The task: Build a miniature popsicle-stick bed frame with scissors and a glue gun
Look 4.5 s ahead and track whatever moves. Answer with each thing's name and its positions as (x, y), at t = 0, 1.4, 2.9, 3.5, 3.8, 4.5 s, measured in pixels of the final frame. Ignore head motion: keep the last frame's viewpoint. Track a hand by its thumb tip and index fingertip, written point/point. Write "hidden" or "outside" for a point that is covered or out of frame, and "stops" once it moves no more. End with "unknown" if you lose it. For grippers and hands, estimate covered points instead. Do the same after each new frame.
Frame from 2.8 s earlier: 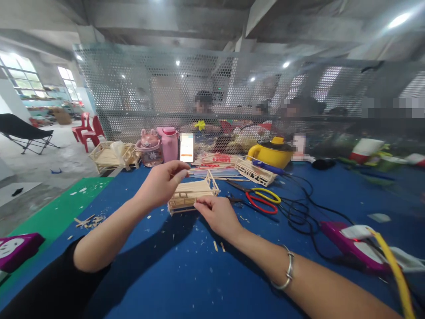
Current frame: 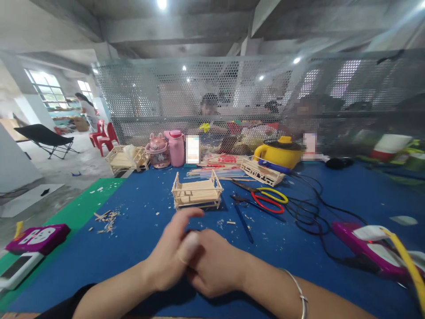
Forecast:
short wooden stick piece: hidden (185, 243) (197, 209) (200, 219) stops
left hand: (198, 232)/(205, 215) (155, 177)/(158, 187) (169, 178)/(171, 174) (167, 186)/(167, 186) (161, 186)/(162, 189) (206, 230)/(207, 226)
right hand: (188, 271)/(189, 268) (188, 244)/(191, 246) (199, 211)/(198, 215) (241, 197)/(241, 200) (265, 196)/(272, 199) (237, 212)/(244, 212)

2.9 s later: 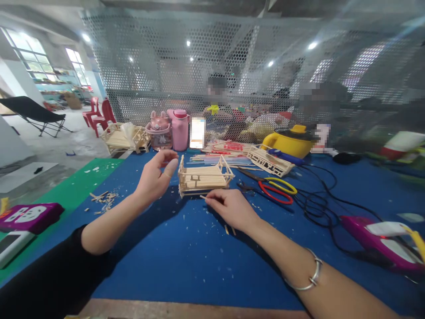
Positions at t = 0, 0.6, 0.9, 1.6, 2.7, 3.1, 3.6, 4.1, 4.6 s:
red and yellow handled scissors: (268, 185) (268, 185) (269, 186) (272, 183) (311, 191) (281, 274) (259, 263) (266, 260) (263, 263)
short wooden stick piece: (203, 196) (206, 207) stops
short wooden stick piece: (238, 211) (238, 211) (238, 211) (238, 211) (234, 195) (229, 183) (241, 196) (250, 205) (246, 209)
left hand: (176, 160)/(178, 156) (172, 170)/(172, 170) (165, 169)/(166, 173) (217, 219)/(217, 214) (238, 192)/(230, 191) (233, 187)/(223, 182) (242, 200)/(233, 196) (243, 204)/(238, 196) (244, 208)/(241, 227)
right hand: (207, 198)/(205, 202) (252, 186)/(251, 188) (274, 186)/(281, 189) (245, 200)/(251, 201) (291, 187)/(298, 179) (250, 271)/(240, 225) (251, 250)/(230, 223) (245, 254)/(237, 220) (242, 255)/(244, 264)

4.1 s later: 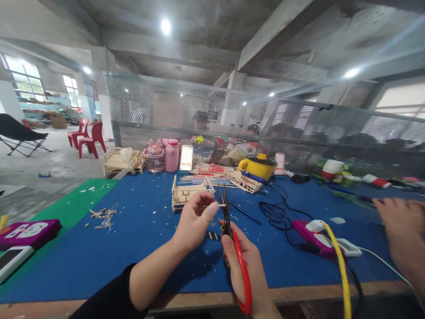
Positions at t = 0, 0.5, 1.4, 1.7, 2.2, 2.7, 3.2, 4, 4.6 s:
red and yellow handled scissors: (229, 234) (228, 237) (237, 255) (238, 251) (233, 249) (251, 228) (261, 229) (251, 226) (240, 231)
short wooden stick piece: (222, 206) (220, 210) (235, 224) (235, 223) (227, 216) (231, 221) (234, 225) (228, 220) (220, 212)
left hand: (217, 203)/(215, 200) (218, 207)/(217, 222) (230, 221)/(228, 236) (230, 221)/(229, 236) (224, 214)/(222, 230) (234, 221)/(226, 244) (234, 224)/(238, 226) (229, 217)/(229, 220) (226, 211)/(225, 214)
right hand: (219, 235)/(216, 220) (218, 237)/(221, 250) (223, 250)/(220, 246) (226, 250)/(226, 265) (218, 245)/(221, 260) (229, 228)/(227, 228) (237, 223)/(237, 223) (230, 221)/(230, 223) (228, 241)/(234, 228)

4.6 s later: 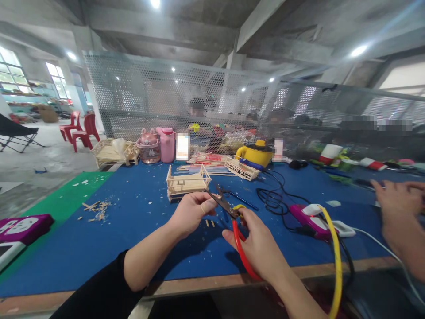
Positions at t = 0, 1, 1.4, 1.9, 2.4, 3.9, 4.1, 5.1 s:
red and yellow handled scissors: (236, 218) (238, 219) (244, 219) (238, 221) (238, 220) (240, 187) stops
short wooden stick piece: (216, 200) (217, 210) (219, 199) (220, 206) (218, 209) hidden (202, 207) (172, 181)
left hand: (221, 199)/(221, 202) (220, 210)/(222, 206) (224, 201)/(220, 202) (222, 207)/(223, 205) (222, 208)/(224, 206) (206, 221)/(206, 221) (200, 205)/(196, 210) (164, 184)/(160, 171)
right hand: (225, 228)/(231, 215) (228, 231)/(236, 213) (233, 227)/(234, 215) (230, 231)/(233, 216) (230, 231)/(235, 217) (232, 181)/(240, 184) (203, 198)/(200, 199) (175, 180)/(177, 183)

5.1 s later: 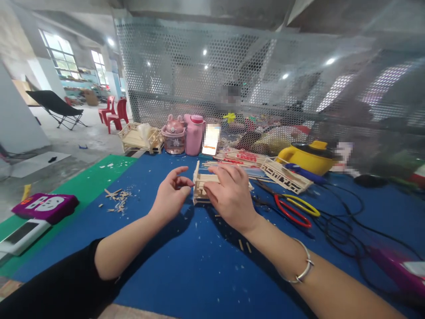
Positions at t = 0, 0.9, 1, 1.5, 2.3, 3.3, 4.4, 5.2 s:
miniature popsicle-stick bed frame: (211, 183) (211, 183) (211, 183) (211, 183) (211, 183) (211, 183) (224, 190) (222, 191)
blue hot glue gun: (307, 175) (307, 175) (307, 175) (307, 175) (307, 175) (303, 172) (260, 205) (257, 206)
left hand: (191, 186)/(187, 169) (200, 187)/(195, 173) (200, 189)/(196, 174) (200, 188)/(210, 164) (185, 180)/(190, 164) (183, 187)/(183, 191) (198, 192)/(197, 205) (200, 192)/(197, 205)
right hand: (205, 185)/(207, 188) (207, 187)/(206, 191) (206, 188)/(205, 191) (205, 188)/(204, 189) (211, 193)/(209, 192) (287, 168)/(302, 165) (261, 210)/(251, 220) (254, 212)/(250, 228)

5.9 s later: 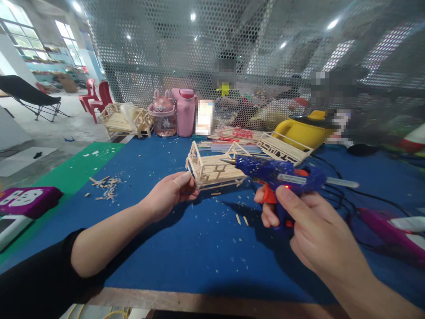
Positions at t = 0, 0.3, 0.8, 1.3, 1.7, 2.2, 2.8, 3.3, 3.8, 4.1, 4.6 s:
miniature popsicle-stick bed frame: (218, 168) (217, 171) (214, 166) (214, 166) (214, 166) (208, 165) stops
blue hot glue gun: (279, 177) (333, 136) (297, 142) (299, 146) stops
short wooden stick piece: hidden hidden hidden (199, 190) (205, 178) (200, 176) stops
left hand: (195, 172)/(191, 185) (190, 171)/(189, 181) (177, 156)/(181, 168) (198, 188)/(187, 208) (180, 168)/(186, 177) (191, 178)/(194, 178) (196, 182)/(195, 183) stops
right hand: (275, 188)/(263, 199) (325, 145)/(323, 165) (297, 144)/(299, 142) (203, 193)/(201, 191) (211, 178)/(209, 181) (206, 174)/(209, 180) (208, 173)/(207, 178) (207, 171)/(206, 177) (208, 171)/(206, 177) (209, 171)/(207, 179) (207, 172)/(205, 173)

